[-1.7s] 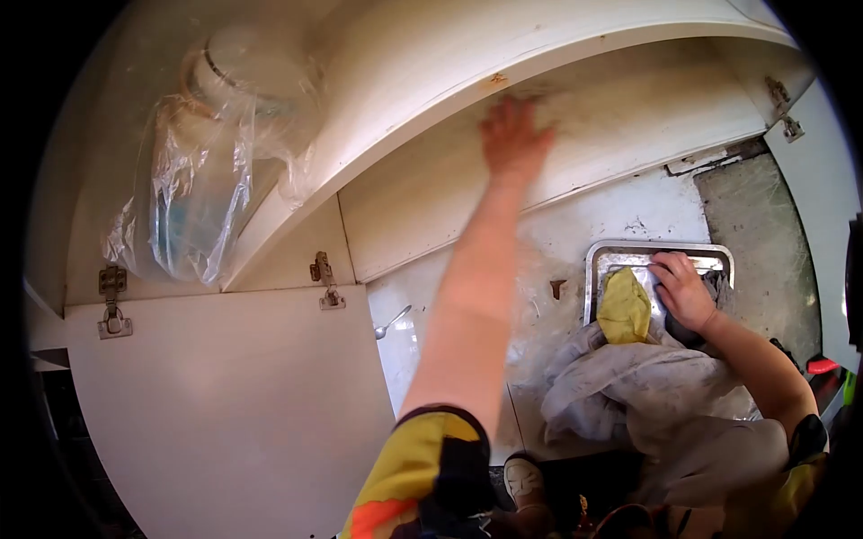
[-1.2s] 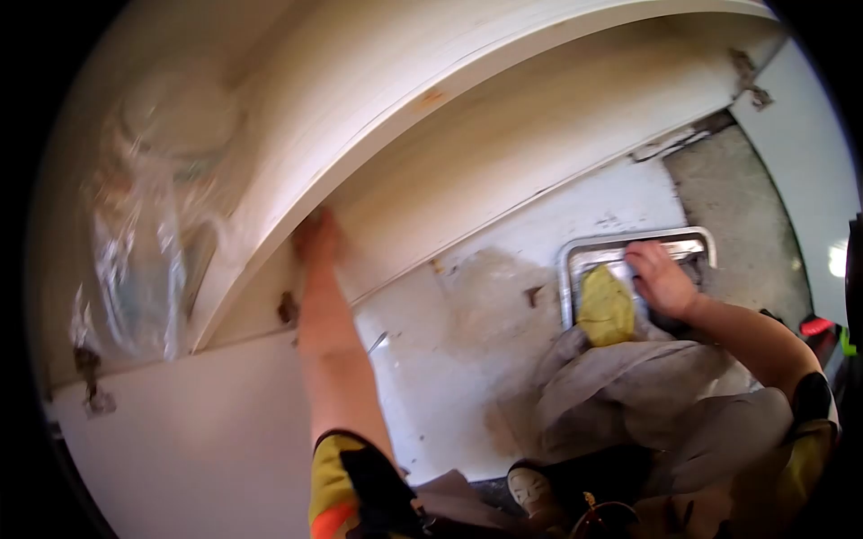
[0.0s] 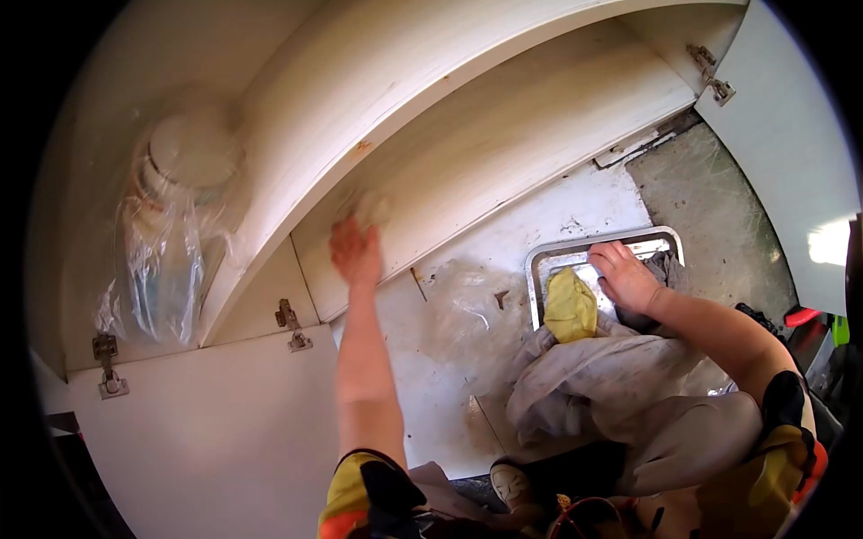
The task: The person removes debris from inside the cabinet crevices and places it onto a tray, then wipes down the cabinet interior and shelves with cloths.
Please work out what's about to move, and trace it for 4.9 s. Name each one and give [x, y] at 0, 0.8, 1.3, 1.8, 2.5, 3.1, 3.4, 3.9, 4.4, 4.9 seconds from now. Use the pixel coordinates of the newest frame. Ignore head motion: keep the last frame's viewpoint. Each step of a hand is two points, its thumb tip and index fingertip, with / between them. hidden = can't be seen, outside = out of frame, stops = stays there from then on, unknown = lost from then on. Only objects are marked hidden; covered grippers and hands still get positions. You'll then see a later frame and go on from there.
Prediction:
dirty white wiping cloth: [367, 214] [407, 226] [343, 285] [475, 195] [395, 236] [550, 154] [535, 155] [507, 121] [496, 118] [628, 61]
left hand: [375, 228]/[349, 216] [414, 240]/[387, 221] [358, 310]/[335, 289] [480, 222]/[462, 184] [415, 263]/[388, 226] [531, 183]/[486, 127] [423, 228]/[396, 213] [423, 224]/[401, 206] unknown
right hand: [606, 281]/[593, 261] [616, 300]/[598, 286] [623, 314]/[609, 309] [619, 305]/[603, 301] [639, 267]/[632, 264] [630, 212]/[621, 201] [539, 153]/[533, 121] [498, 113]/[491, 88] [489, 110]/[484, 83] [615, 58]/[627, 35]

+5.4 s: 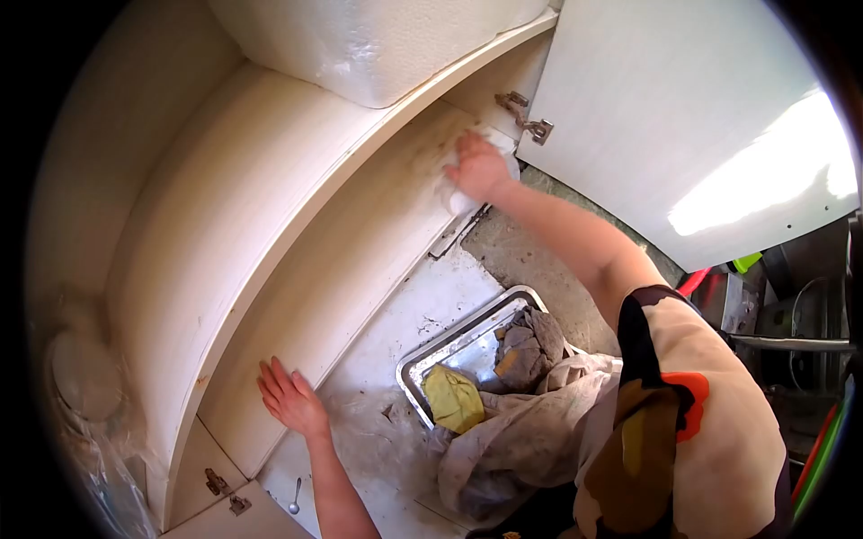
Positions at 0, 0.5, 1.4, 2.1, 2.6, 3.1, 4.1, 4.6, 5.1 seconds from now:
dirty white wiping cloth: [468, 175] [490, 160] [417, 212] [375, 307] [354, 393] [263, 446] [271, 452] [287, 434] [309, 410]
left hand: [295, 374]/[274, 361] [294, 376]/[272, 361] [295, 377]/[272, 362] [342, 382]/[332, 368] [331, 405]/[328, 390] [274, 450]/[264, 447] [265, 458]/[251, 457] [334, 378]/[325, 368] [310, 414]/[298, 397]
right hand: [451, 165]/[459, 140] [491, 156]/[493, 153] [403, 212]/[400, 184] [388, 274]/[371, 280] [431, 432]/[399, 416] [524, 342]/[512, 340] [500, 351]/[495, 344] [366, 328]/[361, 317] [358, 317]/[352, 308]

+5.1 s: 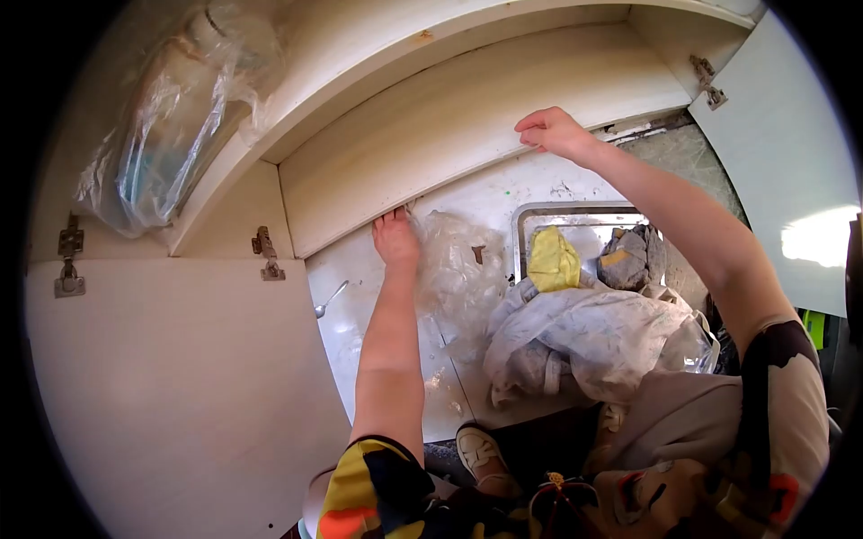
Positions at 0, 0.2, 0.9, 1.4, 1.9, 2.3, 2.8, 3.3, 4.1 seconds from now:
dirty white wiping cloth: [405, 216] [456, 196] hidden hidden hidden hidden hidden hidden [343, 283]
yellow cloth: [553, 259] [553, 259] [562, 130] [515, 130] [514, 123] [507, 120] [508, 121] [512, 121] [546, 130]
long gray strip: hidden hidden hidden hidden hidden hidden hidden [367, 241] [413, 252]
left hand: [404, 219]/[401, 199] [447, 213]/[452, 192] [402, 225]/[388, 213] [434, 195]/[413, 181] [340, 234]/[323, 227] [357, 220]/[335, 216] [350, 222]/[333, 216] [365, 263]/[351, 247] [353, 294]/[355, 279]
right hand: [521, 136]/[516, 131] [544, 222]/[537, 219] [571, 117]/[559, 105] [530, 141]/[510, 120] [528, 134]/[509, 118] [526, 135]/[506, 119] [526, 131]/[503, 117] [532, 130]/[506, 118] [571, 140]/[535, 119]

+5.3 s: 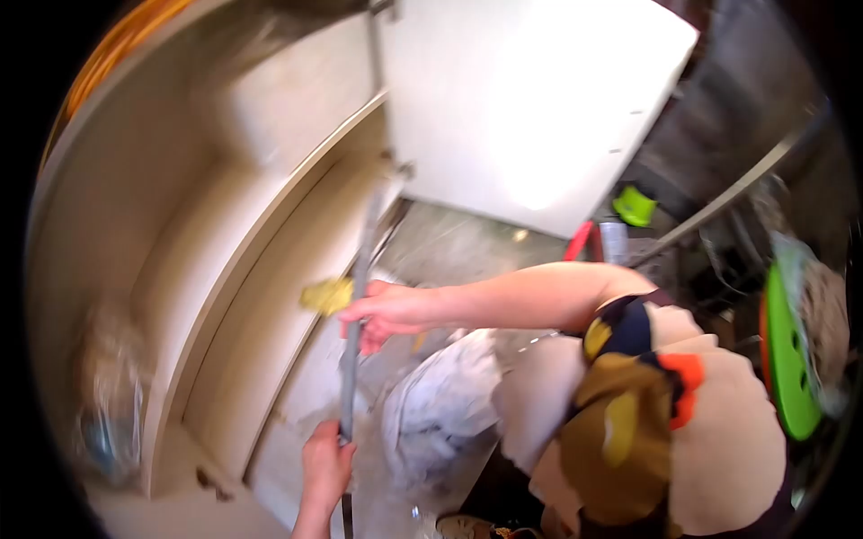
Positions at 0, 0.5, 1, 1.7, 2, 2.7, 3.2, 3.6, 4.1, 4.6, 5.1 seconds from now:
dirty white wiping cloth: hidden [280, 326] [352, 324] [325, 385] [313, 398] [294, 417] [256, 468] [259, 456] hidden hidden hidden
long gray strip: [356, 323] [505, 171] [657, 102] hidden hidden hidden hidden hidden hidden hidden hidden
left hand: [349, 448]/[342, 423] [272, 296]/[261, 246] [340, 330]/[344, 299] [330, 359]/[329, 334] [327, 362]/[325, 341] [285, 410]/[287, 420] [246, 473]/[246, 473] [261, 444]/[251, 454] [261, 427]/[245, 429] [260, 426]/[244, 433] [253, 434]/[243, 434]
right hand: [342, 314]/[343, 332] outside unknown

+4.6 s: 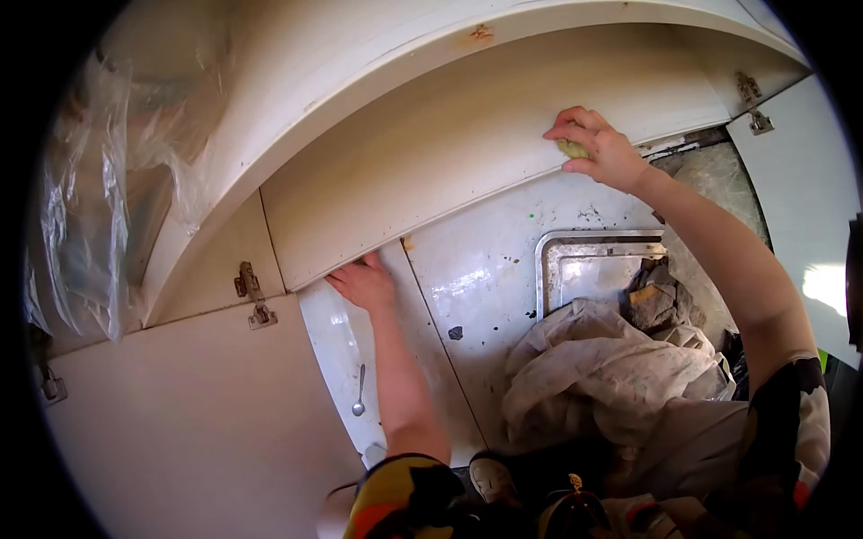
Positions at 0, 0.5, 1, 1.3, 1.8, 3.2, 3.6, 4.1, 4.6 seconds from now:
yellow cloth: [574, 146] [574, 145] [467, 160] [590, 91] [614, 87] [621, 89] stops
left hand: [367, 242]/[339, 240] [350, 244]/[334, 236] [566, 185]/[542, 160] [468, 190]/[448, 180] [576, 151]/[558, 134] [603, 164]/[590, 145] [588, 180]/[578, 160] [633, 185]/[627, 149] [579, 230]/[583, 197]
right hand: [569, 166]/[552, 139] [572, 161]/[553, 137] [430, 190]/[407, 179] [578, 104]/[557, 84] [604, 100]/[591, 79] stops

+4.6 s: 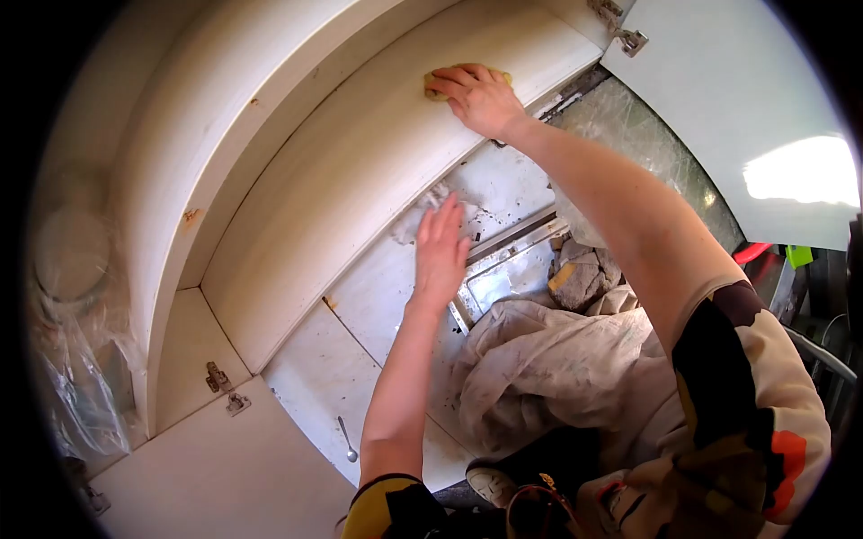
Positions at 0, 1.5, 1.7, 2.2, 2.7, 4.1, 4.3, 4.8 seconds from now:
dirty white wiping cloth: [440, 212] [477, 166] [444, 186] [473, 196] [373, 256] [313, 338] [311, 341] [377, 321]
yellow cloth: [461, 84] [445, 89] [444, 88] [444, 87] [443, 98] [445, 130] [540, 83] [359, 221]
left hand: [465, 239]/[456, 207] [486, 184]/[473, 156] [492, 167]/[470, 142] [486, 221]/[499, 200] [375, 254]/[357, 242] [344, 343]/[318, 333] [340, 343]/[316, 334] [400, 335]/[386, 317]
right hand: [453, 100]/[433, 85] [439, 99]/[414, 88] [442, 101]/[416, 88] [439, 101]/[414, 89] [420, 110]/[411, 99] [442, 148]/[416, 134] [519, 100]/[506, 78] [359, 237]/[337, 242]

